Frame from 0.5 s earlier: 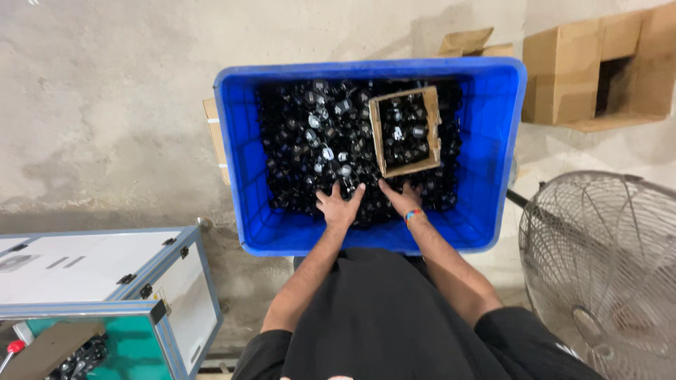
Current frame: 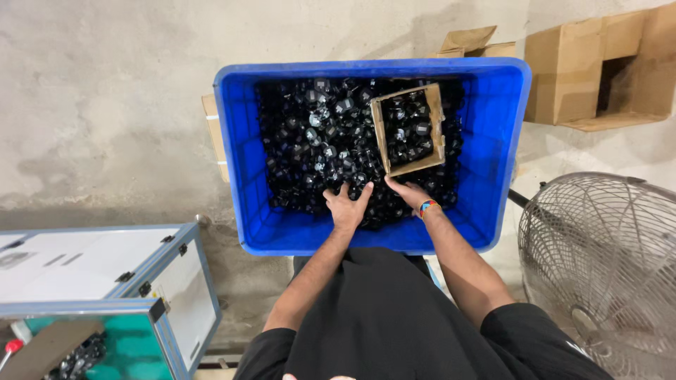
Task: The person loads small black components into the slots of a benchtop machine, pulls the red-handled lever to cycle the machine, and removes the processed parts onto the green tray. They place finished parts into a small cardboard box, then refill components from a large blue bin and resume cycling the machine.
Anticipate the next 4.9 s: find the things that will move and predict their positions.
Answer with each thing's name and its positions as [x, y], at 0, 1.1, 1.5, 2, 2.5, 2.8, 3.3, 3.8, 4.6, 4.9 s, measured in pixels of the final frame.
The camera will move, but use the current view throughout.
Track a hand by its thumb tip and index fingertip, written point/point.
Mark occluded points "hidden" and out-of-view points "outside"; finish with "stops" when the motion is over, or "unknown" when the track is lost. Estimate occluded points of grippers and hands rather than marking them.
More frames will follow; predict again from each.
small open cardboard box: [409, 130] [409, 130] [409, 130] [409, 130] [415, 128] [418, 127] [415, 161] [336, 222] [150, 373] [141, 377]
handful of small black components: [380, 208] [381, 210] [411, 172] [417, 127] hidden hidden hidden hidden hidden hidden
left hand: [377, 180]/[347, 175] [375, 181]/[357, 178] [411, 140]/[392, 133] [399, 106]/[395, 99] [400, 123]/[383, 128] [396, 124]/[387, 120] [377, 164]/[379, 158] [284, 267]/[290, 252] outside outside/[138, 366]
right hand: [380, 174]/[404, 180] [384, 182]/[374, 187] [423, 146]/[406, 145] [446, 134]/[444, 108] [449, 124]/[458, 106] [452, 119]/[461, 103] [444, 126]/[426, 126] [351, 165]/[331, 169] [156, 325]/[154, 320] [131, 349]/[136, 340]

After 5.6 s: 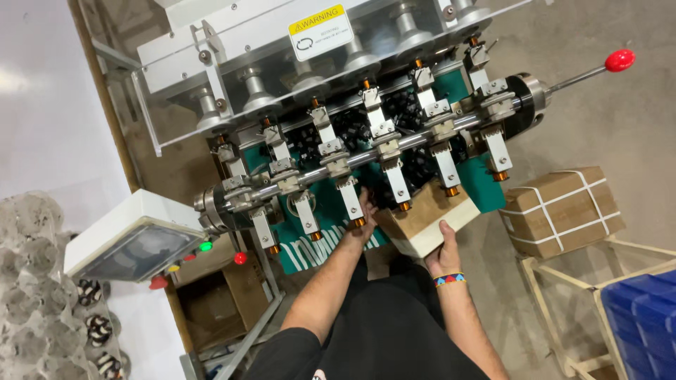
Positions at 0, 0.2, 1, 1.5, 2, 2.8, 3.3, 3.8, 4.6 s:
small open cardboard box: [427, 216] [405, 199] [364, 197] [389, 192] [395, 194] [427, 207] [483, 241] outside hidden
left hand: [364, 179]/[374, 173] [344, 181]/[350, 172] [330, 188]/[330, 176] [337, 192]/[332, 181] [351, 190]/[357, 186] [375, 208]/[369, 196] [414, 233]/[417, 221] [418, 223]/[416, 221] [407, 223]/[411, 207]
right hand: [442, 218]/[435, 205] [419, 205]/[417, 195] [372, 195]/[388, 186] [391, 190]/[410, 184] [408, 197]/[436, 199] [436, 198]/[467, 213] [508, 246]/[492, 230] outside [425, 233]/[411, 202]

